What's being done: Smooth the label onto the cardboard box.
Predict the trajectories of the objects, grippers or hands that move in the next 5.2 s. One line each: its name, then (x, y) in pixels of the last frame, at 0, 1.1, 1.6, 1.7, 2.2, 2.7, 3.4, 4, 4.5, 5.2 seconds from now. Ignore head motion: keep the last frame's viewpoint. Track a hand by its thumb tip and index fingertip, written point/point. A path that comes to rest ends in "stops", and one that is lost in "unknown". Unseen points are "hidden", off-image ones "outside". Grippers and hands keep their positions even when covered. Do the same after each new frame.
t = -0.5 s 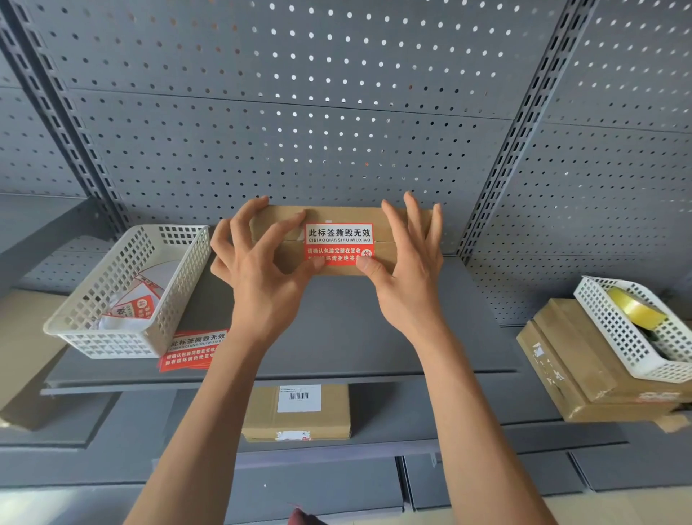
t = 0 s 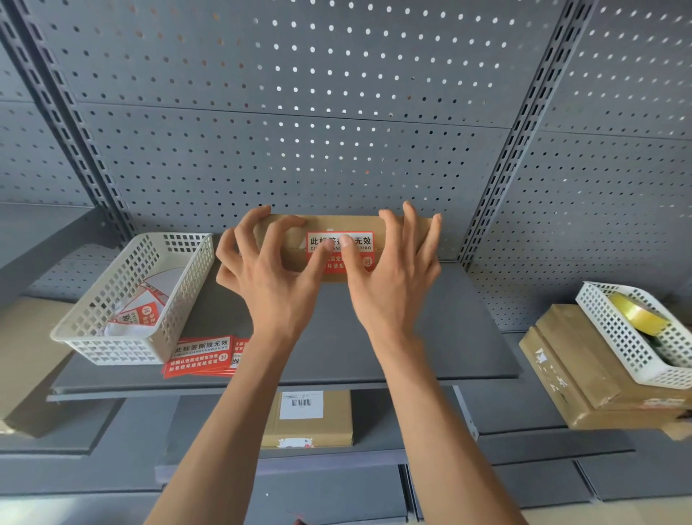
left hand: (331, 239)/(307, 225) (333, 225)/(307, 225) (306, 230)/(307, 227) (304, 234)/(308, 228) (316, 268)/(314, 230) (342, 266)/(314, 232) (315, 269)/(314, 229) (334, 246)/(313, 233) (313, 244)/(311, 233) (310, 274)/(313, 236)
right hand: (346, 235)/(383, 216) (346, 226)/(382, 216) (379, 230)/(382, 214) (378, 231)/(382, 214) (368, 260)/(383, 213) (340, 268)/(379, 215) (371, 267)/(381, 217) (341, 247)/(378, 218) (373, 244)/(379, 219) (371, 265)/(382, 219)

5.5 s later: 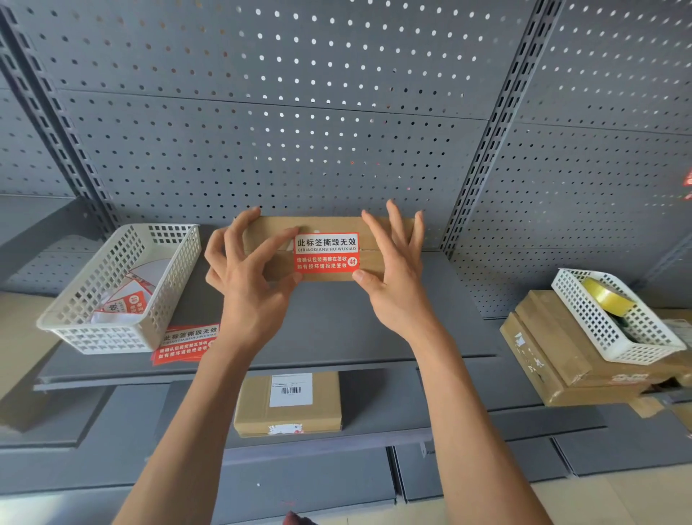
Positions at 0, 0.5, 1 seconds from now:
flat cardboard box with red and white label: (328, 248) (323, 261) (315, 279)
left hand: (296, 276)/(297, 230) (277, 317)/(299, 267) (288, 352)/(298, 315)
right hand: (361, 271)/(367, 213) (384, 307)/(365, 249) (381, 351)/(371, 285)

